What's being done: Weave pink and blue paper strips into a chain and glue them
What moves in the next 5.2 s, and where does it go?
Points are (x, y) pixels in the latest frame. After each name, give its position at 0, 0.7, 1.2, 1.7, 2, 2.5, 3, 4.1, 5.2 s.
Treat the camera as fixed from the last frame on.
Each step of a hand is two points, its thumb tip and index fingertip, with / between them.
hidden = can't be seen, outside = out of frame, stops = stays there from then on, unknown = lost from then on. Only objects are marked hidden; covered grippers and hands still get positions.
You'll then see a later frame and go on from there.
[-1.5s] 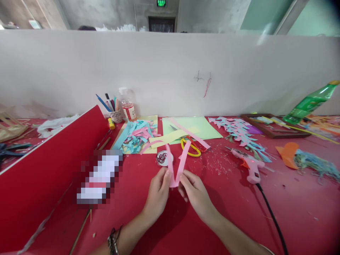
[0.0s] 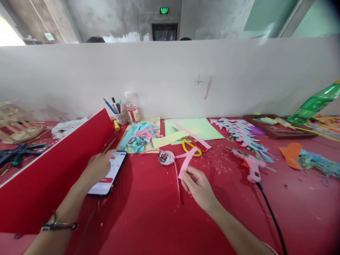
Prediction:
pink paper strip: (188, 160) (162, 176) (153, 178) (140, 175) stops
pink paper strip: (176, 170) (176, 170) (176, 170) (176, 170) (169, 171) (156, 166) (155, 172) (169, 169) (169, 169)
pink paper strip: (192, 135) (192, 135) (192, 135) (185, 131) (185, 131) (186, 133) (166, 175) (182, 193) (172, 190)
left hand: (107, 159)/(117, 150) (171, 164)/(174, 170) (155, 149)/(158, 156) (161, 176)/(164, 161) (176, 205)/(180, 185) (158, 204)/(165, 184) (159, 193)/(167, 185) (169, 201)/(170, 201) (164, 194)/(157, 199)
right hand: (180, 173)/(186, 183) (171, 204)/(180, 211) (173, 214)/(175, 223) (189, 141)/(192, 138) (190, 139)/(192, 136) (192, 135)/(193, 137) (190, 174)/(189, 176) (187, 197)/(188, 199) (175, 191)/(180, 193)

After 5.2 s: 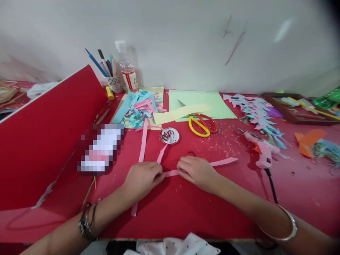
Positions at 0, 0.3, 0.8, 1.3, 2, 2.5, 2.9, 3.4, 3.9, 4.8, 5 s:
pink paper strip: (176, 172) (175, 172) (174, 172) (182, 171) (182, 172) (217, 160) (226, 173) (223, 171) (224, 170) stops
left hand: (165, 174)/(157, 177) (162, 173)/(156, 176) (159, 173)/(154, 176) (150, 175)/(149, 178) (167, 173)/(169, 173) (171, 168)/(170, 167) (172, 171)/(169, 169) (175, 169)/(171, 177) (174, 171)/(170, 181) (174, 171)/(174, 170) (173, 170)/(172, 167)
right hand: (177, 171)/(182, 172) (177, 170)/(181, 171) (177, 169)/(181, 168) (185, 163)/(189, 163) (182, 171)/(182, 172) (183, 166)/(182, 168) (182, 170)/(182, 171) (178, 172)/(182, 173) (183, 172)/(186, 177) (186, 172)/(189, 180) (187, 171)/(190, 180)

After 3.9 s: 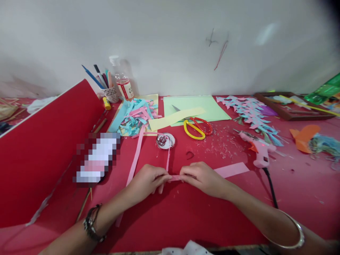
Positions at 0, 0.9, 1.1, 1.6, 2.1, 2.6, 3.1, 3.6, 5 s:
pink paper strip: (217, 173) (218, 171) (217, 171) (221, 181) (224, 187) (224, 186) (225, 186) (225, 186) (224, 181)
left hand: (170, 176)/(167, 187) (170, 177)/(171, 176) (169, 176)/(169, 173) (173, 178)/(170, 180) (173, 177)/(170, 181) (174, 179)/(177, 182) (174, 178)/(171, 186) (162, 165)/(159, 160) (168, 175)/(166, 181)
right hand: (179, 177)/(183, 182) (183, 177)/(187, 185) (184, 176)/(187, 185) (177, 179)/(177, 179) (177, 177)/(179, 183) (178, 177)/(179, 183) (178, 177)/(179, 183) (178, 179)/(178, 183) (179, 180)/(183, 183)

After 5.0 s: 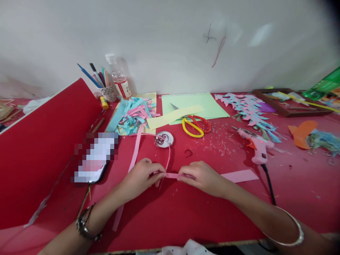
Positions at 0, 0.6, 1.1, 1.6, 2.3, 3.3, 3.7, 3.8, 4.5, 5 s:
pink paper strip: (169, 154) (169, 154) (169, 154) (169, 154) (169, 154) (169, 154) (177, 155) (171, 154) (154, 148) (154, 148)
pink paper strip: (222, 178) (214, 169) (179, 179) (176, 172) (167, 174) (161, 167) (159, 142) (158, 145) (179, 187) (181, 188)
left hand: (166, 173)/(164, 180) (165, 174)/(166, 168) (168, 181)/(163, 183) (159, 173)/(154, 178) (161, 175)/(156, 179) (173, 185)/(180, 176) (189, 209)/(199, 183) (181, 191)/(188, 175) (173, 196)/(178, 191) (181, 187)/(174, 188)
right hand: (177, 178)/(181, 181) (177, 175)/(183, 180) (179, 180)/(183, 183) (186, 174)/(192, 179) (185, 176)/(187, 180) (189, 164)/(187, 166) (206, 152)/(203, 154) (209, 157)/(206, 158) (195, 189)/(192, 189) (190, 184)/(192, 185)

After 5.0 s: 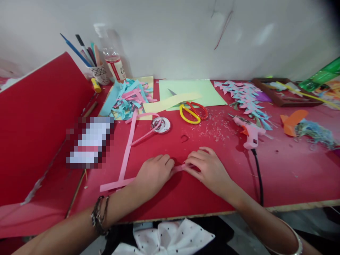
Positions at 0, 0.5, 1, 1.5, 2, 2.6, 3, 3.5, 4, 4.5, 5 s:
pink paper strip: (175, 169) (175, 168) (163, 171) (175, 170) (182, 167) (177, 167) (178, 167) (168, 169) (165, 169) (172, 166) (172, 162)
left hand: (176, 169)/(168, 170) (174, 169)/(168, 170) (158, 169)/(154, 172) (169, 173)/(172, 170) (180, 166)/(176, 168) (177, 169)/(191, 168) (178, 170)/(191, 167) (162, 170)/(176, 168) (149, 178)/(159, 171) (169, 170)/(167, 164) (178, 169)/(175, 159)
right hand: (184, 166)/(186, 167) (191, 165)/(193, 165) (204, 159)/(209, 163) (200, 167)/(201, 166) (200, 163)/(202, 166) (203, 162)/(207, 165) (208, 167)/(199, 158) (203, 179)/(192, 165) (202, 175)/(195, 162) (181, 170)/(178, 163) (182, 164)/(182, 165)

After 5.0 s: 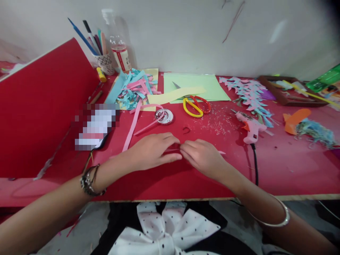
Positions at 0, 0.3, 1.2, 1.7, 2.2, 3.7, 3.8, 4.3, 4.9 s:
pink paper strip: (173, 150) (181, 151) (173, 152) (172, 153) (165, 155) (171, 147) (172, 146) (174, 149) (168, 138)
left hand: (179, 156)/(177, 147) (175, 151)/(172, 153) (166, 151)/(163, 159) (164, 153)/(159, 161) (153, 150)/(150, 155) (158, 147)/(155, 158) (150, 145)/(148, 156) (165, 149)/(166, 153) (130, 134)/(128, 140)
right hand: (183, 152)/(182, 154) (184, 152)/(183, 152) (205, 150)/(206, 154) (187, 150)/(184, 150) (182, 154)/(187, 161) (200, 144)/(200, 149) (208, 140)/(209, 146) (180, 151)/(182, 155) (210, 137)/(217, 147)

